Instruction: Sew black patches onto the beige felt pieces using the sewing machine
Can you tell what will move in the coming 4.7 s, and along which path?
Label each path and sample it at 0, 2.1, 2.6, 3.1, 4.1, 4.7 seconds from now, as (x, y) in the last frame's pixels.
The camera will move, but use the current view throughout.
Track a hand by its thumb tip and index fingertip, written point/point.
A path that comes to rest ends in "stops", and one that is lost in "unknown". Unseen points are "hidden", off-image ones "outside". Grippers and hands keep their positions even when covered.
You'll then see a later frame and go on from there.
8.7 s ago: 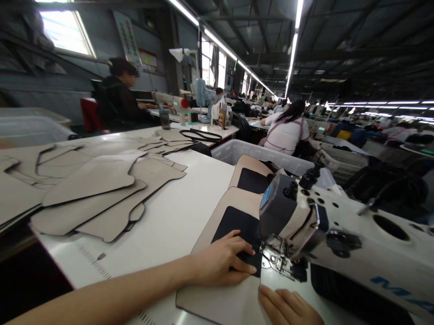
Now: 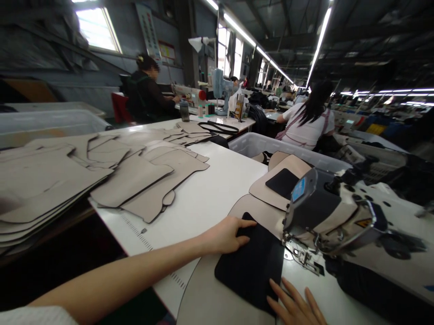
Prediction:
beige felt piece: (227, 271) (241, 242) (245, 242) (247, 242) (251, 231) (260, 216)
black patch: (252, 262) (260, 231) (262, 229) (261, 227) (262, 213) (272, 202)
left hand: (251, 240)/(259, 224) (279, 277)/(282, 251) (271, 248)/(277, 252) (258, 246)/(283, 259) (277, 277)/(291, 265) (274, 250)/(285, 254)

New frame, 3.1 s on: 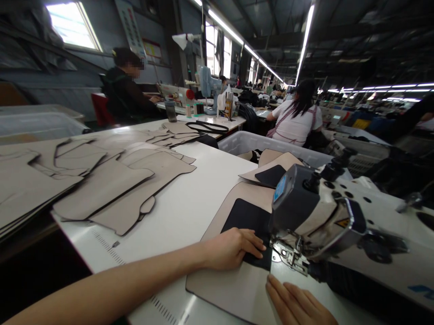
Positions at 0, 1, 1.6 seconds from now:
beige felt piece: (232, 248) (238, 235) (247, 219)
black patch: (248, 230) (249, 214) (258, 203)
left hand: (245, 251)/(270, 263) (263, 284)/(278, 269) (261, 254)/(272, 258)

